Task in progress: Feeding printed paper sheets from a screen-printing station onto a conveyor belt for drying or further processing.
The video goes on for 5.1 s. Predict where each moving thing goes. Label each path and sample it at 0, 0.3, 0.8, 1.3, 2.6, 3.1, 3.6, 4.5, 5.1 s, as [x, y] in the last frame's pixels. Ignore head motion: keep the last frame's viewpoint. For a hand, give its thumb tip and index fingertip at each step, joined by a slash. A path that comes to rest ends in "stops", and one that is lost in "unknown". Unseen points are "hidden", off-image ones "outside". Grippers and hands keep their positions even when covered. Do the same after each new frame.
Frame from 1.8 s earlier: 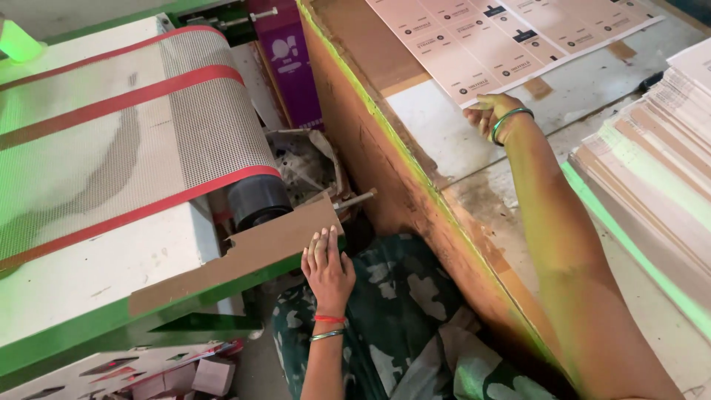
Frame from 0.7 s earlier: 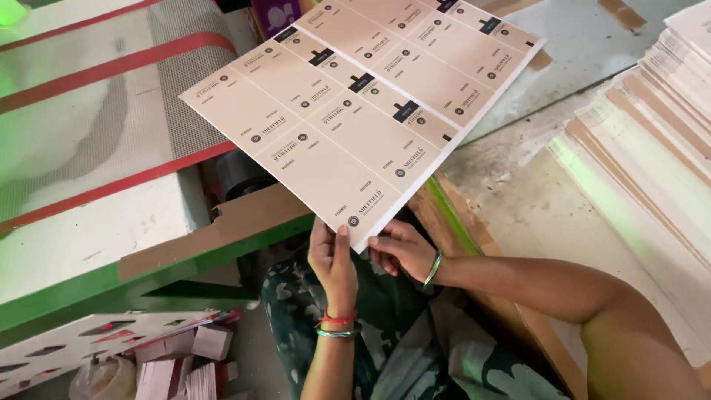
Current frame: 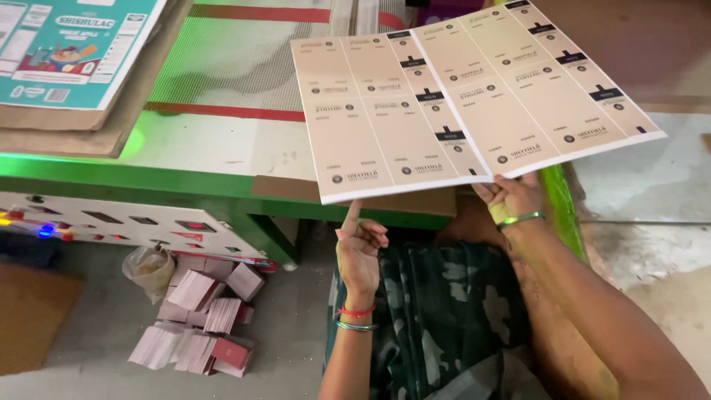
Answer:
beige printed paper sheet: [461, 100] [401, 27] [277, 33] [277, 33] hidden hidden hidden hidden hidden
left hand: [334, 235]/[359, 204] [299, 242]/[313, 213] [345, 223]/[350, 203] [443, 221]/[437, 196] [432, 222]/[438, 200] stops
right hand: [497, 180]/[510, 151] [414, 94]/[431, 76] [414, 178]/[405, 172] [446, 318]/[442, 312] [449, 305]/[447, 296] stops

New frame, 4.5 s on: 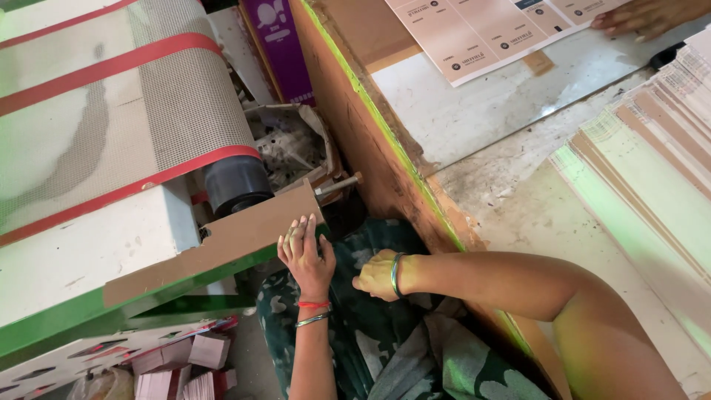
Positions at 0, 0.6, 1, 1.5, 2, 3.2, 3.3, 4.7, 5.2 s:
beige printed paper sheet: [494, 28] hidden hidden hidden hidden hidden hidden [479, 19] outside
right hand: [376, 295]/[371, 286] [375, 295]/[371, 286] [375, 294]/[370, 286] [375, 294]/[370, 286] [375, 294]/[369, 285] [375, 294]/[370, 285] [376, 293]/[369, 285] [454, 102]/[459, 91] [470, 74]/[472, 78]

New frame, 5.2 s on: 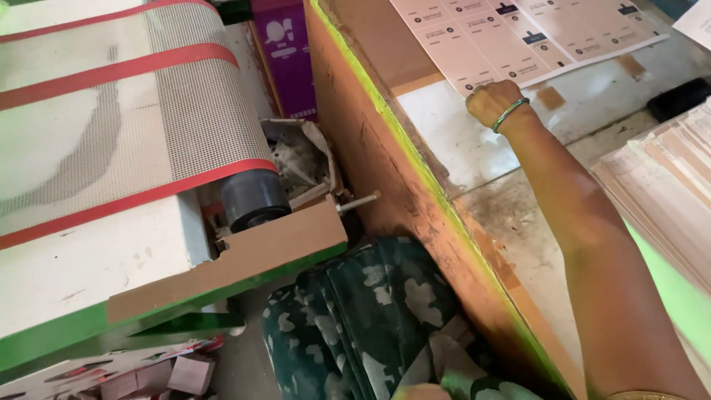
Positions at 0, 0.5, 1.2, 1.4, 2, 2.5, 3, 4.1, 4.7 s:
beige printed paper sheet: [522, 33] [479, 70] [394, 235] [338, 252] [192, 108] outside outside hidden hidden
right hand: [483, 101]/[484, 105] [410, 145]/[420, 144] [465, 221]/[453, 221] [474, 197]/[470, 179] [280, 129]/[299, 105] [238, 178]/[237, 175] [398, 332]/[396, 326] stops

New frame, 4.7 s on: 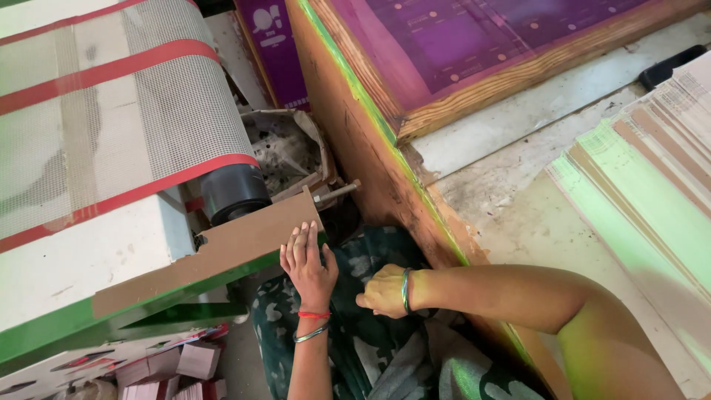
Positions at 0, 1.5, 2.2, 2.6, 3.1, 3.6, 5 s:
beige printed paper sheet: hidden [484, 16] [342, 146] [293, 171] [177, 71] [22, 153] hidden
left hand: [322, 245]/[311, 223] [324, 250]/[313, 225] [295, 261]/[293, 237] [250, 295]/[255, 263] [192, 344]/[200, 303] [227, 304]/[223, 280] [322, 242]/[314, 225]
right hand: [378, 313]/[375, 302] [425, 76]/[427, 75] [388, 246]/[396, 244] [423, 177]/[420, 161] [237, 116]/[238, 109] [274, 253]/[278, 256] [375, 314]/[377, 301]

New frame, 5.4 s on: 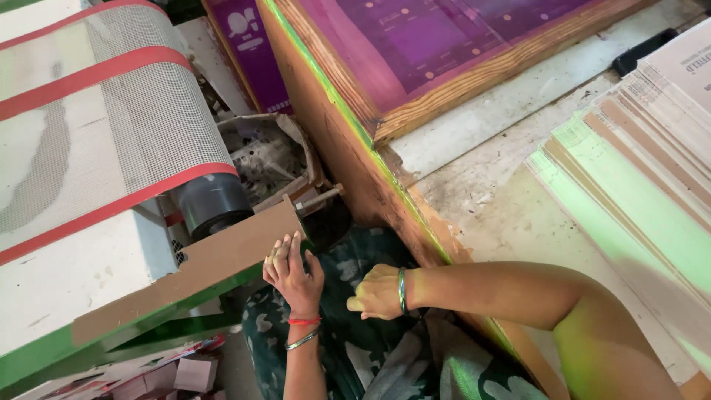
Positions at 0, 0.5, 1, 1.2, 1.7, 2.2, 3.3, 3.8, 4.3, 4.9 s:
beige printed paper sheet: [352, 38] [352, 38] [352, 38] [352, 38] [352, 38] [352, 38] [378, 69] [308, 158] [228, 109] [64, 166]
left hand: [305, 252]/[295, 234] [306, 253]/[296, 235] [307, 253]/[296, 235] [306, 253]/[296, 235] [307, 254]/[297, 236] [307, 256]/[296, 237] [328, 239]/[318, 220] [281, 277]/[279, 250] [214, 337]/[226, 282] [232, 352]/[238, 322]
right hand: [364, 320]/[365, 306] [364, 317]/[365, 303] [364, 316]/[365, 303] [364, 316]/[365, 303] [364, 316]/[364, 302] [357, 260]/[355, 245] [370, 185]/[369, 173] [391, 210]/[387, 217] [300, 161]/[299, 135] [168, 232]/[172, 237]

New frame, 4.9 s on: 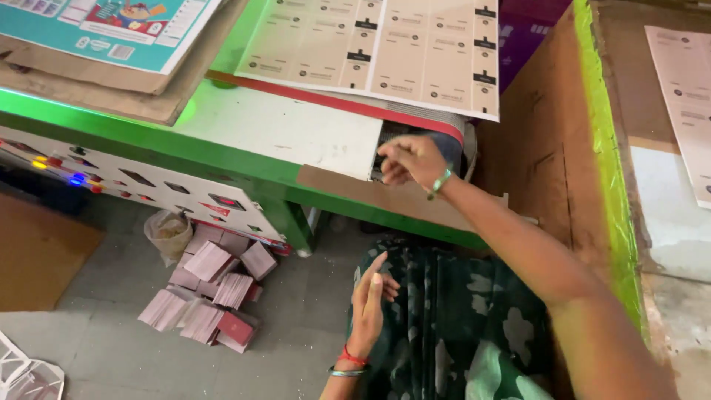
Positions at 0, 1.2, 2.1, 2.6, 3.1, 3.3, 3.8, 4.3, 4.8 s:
left hand: [373, 275]/[383, 255] [476, 248]/[483, 224] stops
right hand: [392, 149]/[384, 154] [499, 317]/[508, 312] [500, 314]/[507, 309] [501, 314]/[507, 308] [501, 314]/[502, 305] [501, 313]/[501, 306] [502, 314]/[503, 306] [501, 312]/[498, 303] [499, 310]/[493, 298]

